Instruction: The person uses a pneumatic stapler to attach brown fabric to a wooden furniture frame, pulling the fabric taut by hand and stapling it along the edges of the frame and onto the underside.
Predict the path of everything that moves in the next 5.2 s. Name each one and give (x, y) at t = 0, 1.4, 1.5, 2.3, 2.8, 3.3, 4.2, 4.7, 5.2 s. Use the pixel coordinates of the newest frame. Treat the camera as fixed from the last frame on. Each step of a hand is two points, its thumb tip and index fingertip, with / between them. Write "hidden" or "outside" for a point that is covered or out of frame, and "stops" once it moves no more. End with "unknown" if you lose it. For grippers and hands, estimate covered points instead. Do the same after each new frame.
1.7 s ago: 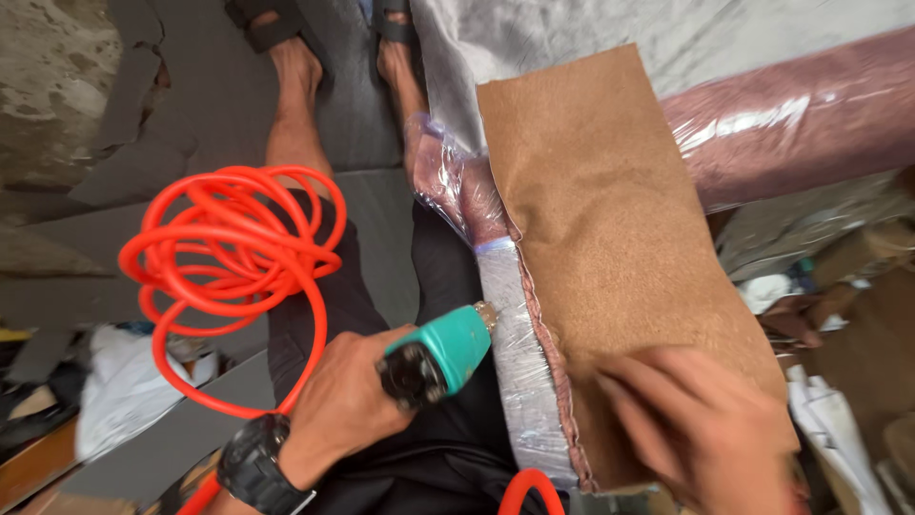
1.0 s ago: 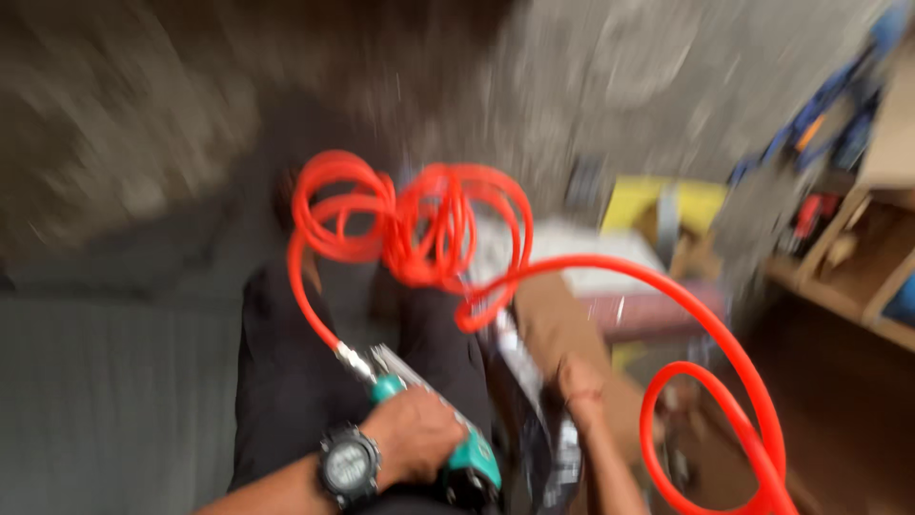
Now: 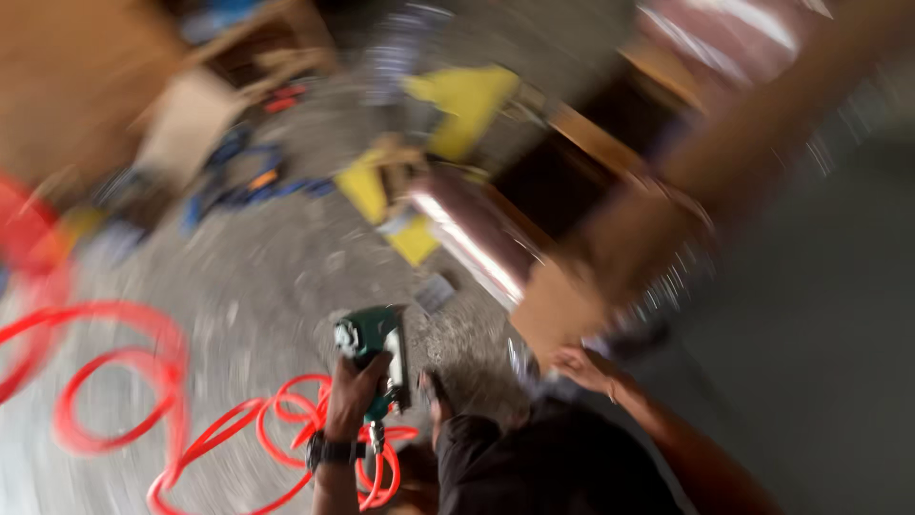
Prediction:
teal pneumatic stapler: (372, 355) (482, 345) (492, 345) (533, 340) (539, 343) (544, 340) (529, 342) (536, 330) (533, 329)
orange coiled air hose: (272, 429) (489, 263) (491, 275) (487, 312) (498, 322) (491, 333) (486, 324) (495, 314) (495, 316)
brown fabric strip: (586, 286) (566, 333) stops
left hand: (391, 357)/(389, 364) (592, 349)/(644, 364) (592, 346)/(642, 359) (619, 350)/(654, 363) (626, 353)/(653, 358) stops
right hand: (536, 365)/(533, 353) (490, 330)/(484, 332) (495, 328)/(488, 330) (533, 332)/(546, 330) (540, 335)/(552, 333) (533, 331)/(539, 326) (533, 331)/(539, 329) (534, 322)/(546, 320) (529, 318)/(541, 317)

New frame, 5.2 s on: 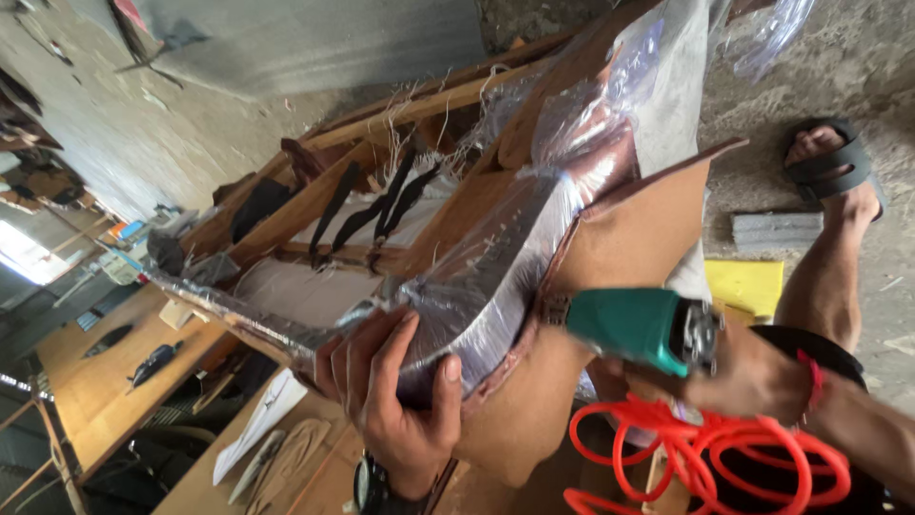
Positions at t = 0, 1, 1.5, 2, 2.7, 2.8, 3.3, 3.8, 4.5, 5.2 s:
teal pneumatic stapler: (632, 328) (879, 296) outside outside outside outside outside outside outside (904, 248)
orange coiled air hose: (701, 455) (833, 439) (838, 448) (832, 413) (860, 382) (874, 365) (821, 369) (820, 345) (827, 350) (808, 345)
brown fabric strip: (558, 343) (601, 298) (574, 307) (592, 302) (569, 302) (591, 286) (500, 202) (535, 193) (486, 203) (519, 188)
left hand: (452, 354)/(411, 314) (555, 349)/(536, 315) (583, 385)/(581, 338) (452, 435)/(438, 417) (333, 323)/(320, 315) (446, 287)/(351, 213) (452, 190)/(422, 190) (534, 213)/(484, 129) (465, 167)/(419, 178) (501, 187)/(489, 139)
right hand: (630, 382)/(605, 343) (833, 336)/(845, 288) (877, 333)/(884, 288) (866, 313)/(879, 289) outside/(886, 281) outside/(884, 276) (878, 281)/(878, 287) (898, 264)/(868, 277) outside/(872, 273) outside/(861, 259)

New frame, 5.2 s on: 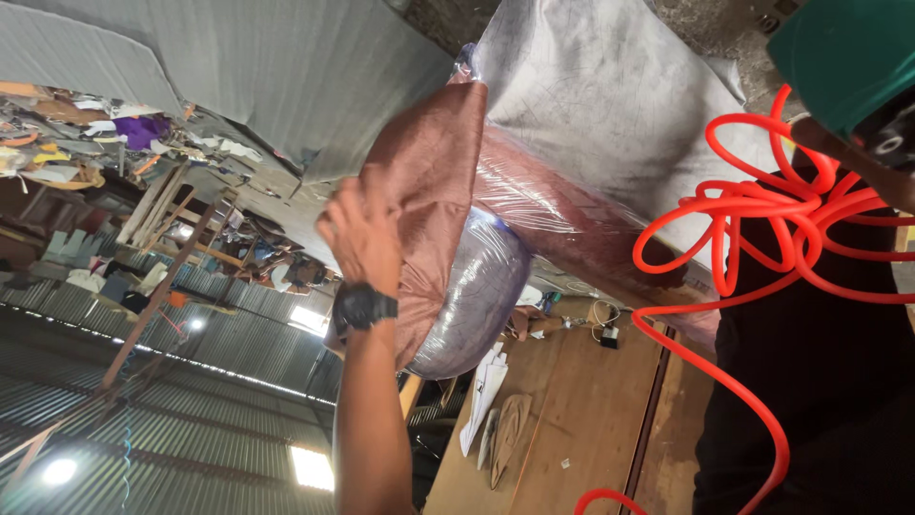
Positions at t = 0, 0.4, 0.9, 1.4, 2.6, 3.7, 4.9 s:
teal pneumatic stapler: (851, 69) (863, 46) (854, 56) (863, 57) (899, 63) (745, 127) (836, 84)
orange coiled air hose: (779, 215) (774, 204) (766, 204) (755, 204) (784, 214) (719, 235) (743, 215)
brown fabric strip: (422, 207) (412, 194) (414, 209) (412, 220) (458, 262) (428, 191) (436, 185)
left hand: (407, 214)/(386, 190) (466, 286)/(460, 259) (470, 296)/(462, 266) (492, 289)/(466, 241) (489, 291)/(489, 267) (470, 267)/(401, 196) (447, 269)/(411, 194)
right hand: (891, 78)/(810, 102) outside/(829, 79) outside/(832, 101) (914, 111)/(825, 115) outside/(892, 90) (746, 175)/(745, 130) (776, 181)/(779, 112)

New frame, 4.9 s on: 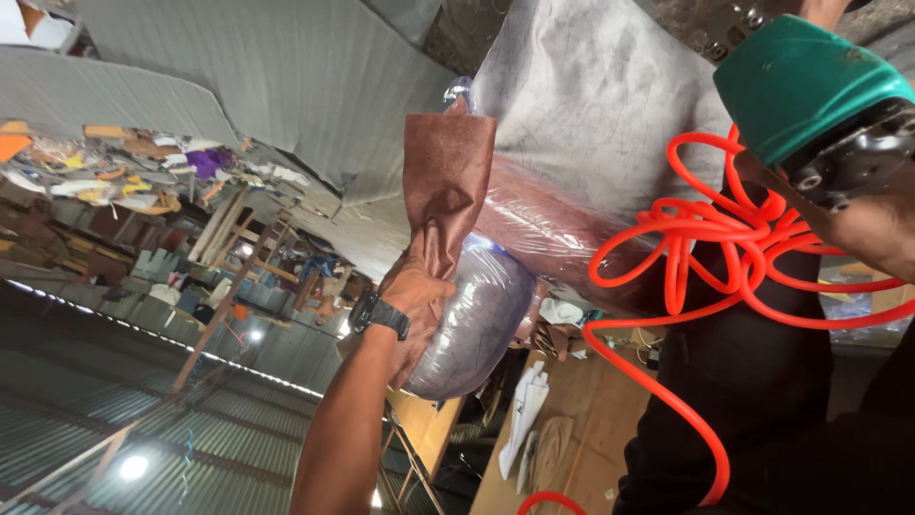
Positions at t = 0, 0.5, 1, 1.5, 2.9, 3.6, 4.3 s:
teal pneumatic stapler: (815, 103) (812, 107) (827, 101) (811, 113) (508, 281) (515, 280) (520, 284)
orange coiled air hose: (729, 240) (719, 237) (728, 239) (721, 234) (623, 276) (604, 304) (601, 310)
brown fabric strip: (440, 215) (441, 225) (440, 228) (445, 223) (490, 308) stops
left hand: (453, 294)/(420, 223) (449, 300)/(419, 226) (447, 315)/(410, 236) (449, 305)/(411, 231) (410, 353)/(382, 327) (404, 350)/(381, 327) (399, 350)/(377, 326)
right hand: (760, 205)/(760, 134) (755, 205)/(762, 126) (756, 208)/(769, 116) (747, 219)/(759, 120) (515, 321)/(504, 290) (518, 321)/(511, 288) (518, 317)/(520, 282)

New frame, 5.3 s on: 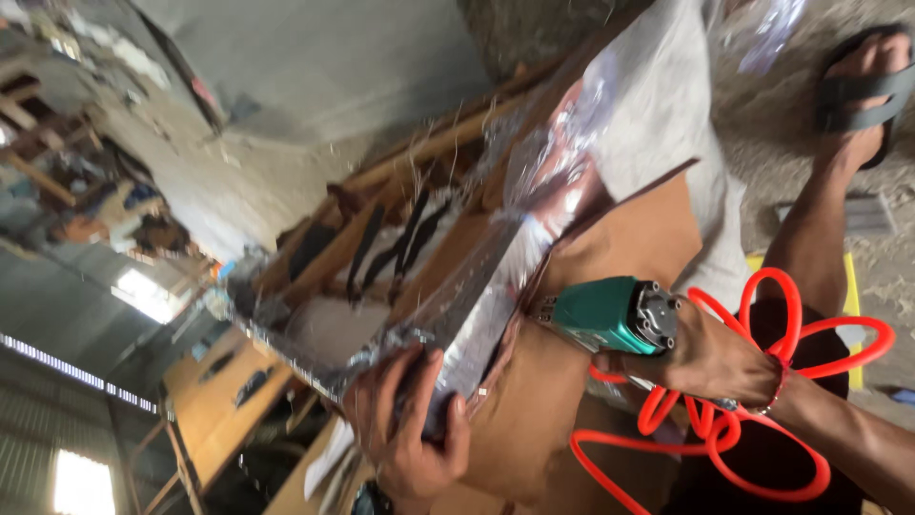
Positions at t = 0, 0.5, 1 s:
orange coiled air hose: (743, 393) (742, 388) (738, 370)
right hand: (601, 365)/(593, 313) (614, 353)/(593, 308) (619, 352)/(608, 305)

